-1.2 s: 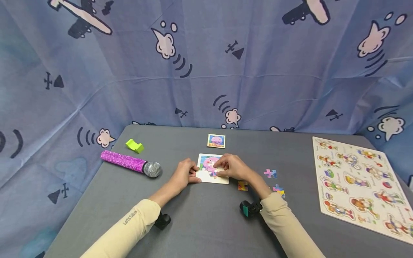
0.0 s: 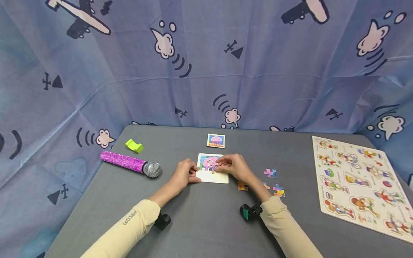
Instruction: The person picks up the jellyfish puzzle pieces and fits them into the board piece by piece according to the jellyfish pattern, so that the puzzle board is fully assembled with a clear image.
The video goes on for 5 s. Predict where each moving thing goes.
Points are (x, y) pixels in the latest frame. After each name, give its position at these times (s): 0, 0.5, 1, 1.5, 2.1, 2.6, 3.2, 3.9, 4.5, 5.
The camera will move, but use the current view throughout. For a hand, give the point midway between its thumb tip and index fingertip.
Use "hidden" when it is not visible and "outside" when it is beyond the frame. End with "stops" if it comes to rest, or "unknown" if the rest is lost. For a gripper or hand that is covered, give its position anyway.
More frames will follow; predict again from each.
right hand: (223, 165) (222, 167) (222, 168) (222, 167) (222, 168) (226, 164) (251, 161) (280, 172) (282, 170) (279, 170)

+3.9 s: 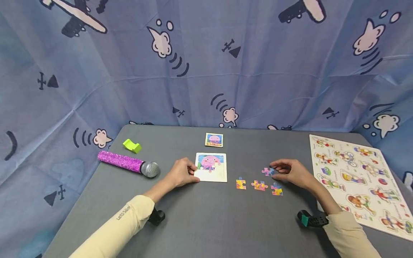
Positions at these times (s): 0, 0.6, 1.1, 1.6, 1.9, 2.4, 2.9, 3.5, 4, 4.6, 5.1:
pink and blue edge puzzle piece: (268, 172) (269, 169) (266, 170) (258, 169) (252, 168) (246, 167) (239, 166) (233, 166) (227, 166) (221, 166) (220, 165)
right hand: (278, 170) (280, 168) (276, 169) (269, 168) (263, 167) (256, 166) (250, 166) (243, 165) (238, 165) (232, 165) (229, 165)

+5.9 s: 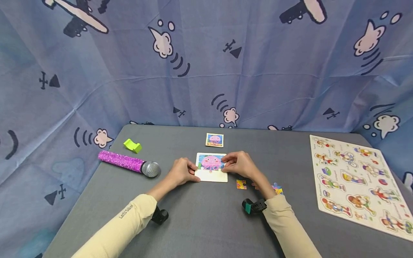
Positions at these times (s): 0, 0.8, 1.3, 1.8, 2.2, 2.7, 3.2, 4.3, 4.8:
right hand: (229, 166) (227, 166) (229, 166) (228, 166) (227, 166) (240, 165) (252, 178) stops

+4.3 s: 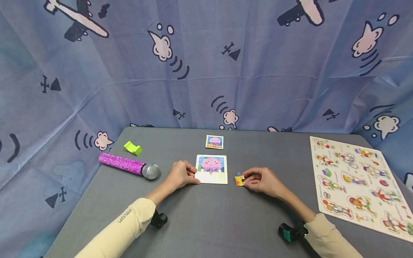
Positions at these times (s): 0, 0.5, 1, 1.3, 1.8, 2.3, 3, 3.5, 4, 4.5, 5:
yellow and orange corner puzzle piece: (240, 180) (239, 179) (236, 176) (230, 174) (217, 174) (205, 175) (202, 174) stops
right hand: (250, 181) (249, 180) (246, 177) (239, 176) (227, 176) (215, 176) (212, 176) stops

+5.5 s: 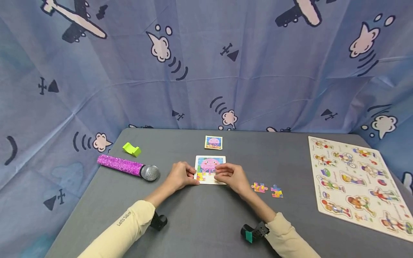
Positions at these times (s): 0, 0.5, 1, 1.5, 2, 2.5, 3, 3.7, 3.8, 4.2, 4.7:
orange and pink edge puzzle piece: (259, 188) (259, 188) (259, 188) (259, 187) (249, 183) (241, 178) (228, 177) (212, 176) stops
right hand: (222, 173) (249, 173) (265, 184) (267, 185) (259, 181) (250, 178) (238, 175) (221, 175) stops

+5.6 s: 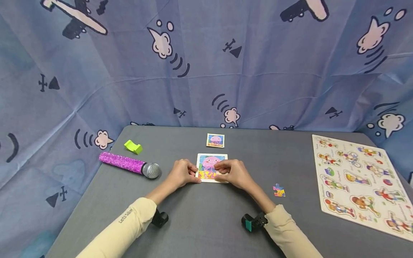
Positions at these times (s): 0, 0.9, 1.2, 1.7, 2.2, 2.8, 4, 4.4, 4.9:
blue, yellow and pink corner puzzle piece: (279, 191) (279, 191) (279, 191) (279, 191) (279, 190) (273, 184) (231, 176) (222, 175) (221, 175)
right hand: (221, 172) (229, 172) (244, 174) (270, 177) (286, 188) (282, 185) (240, 175) (231, 173) (229, 174)

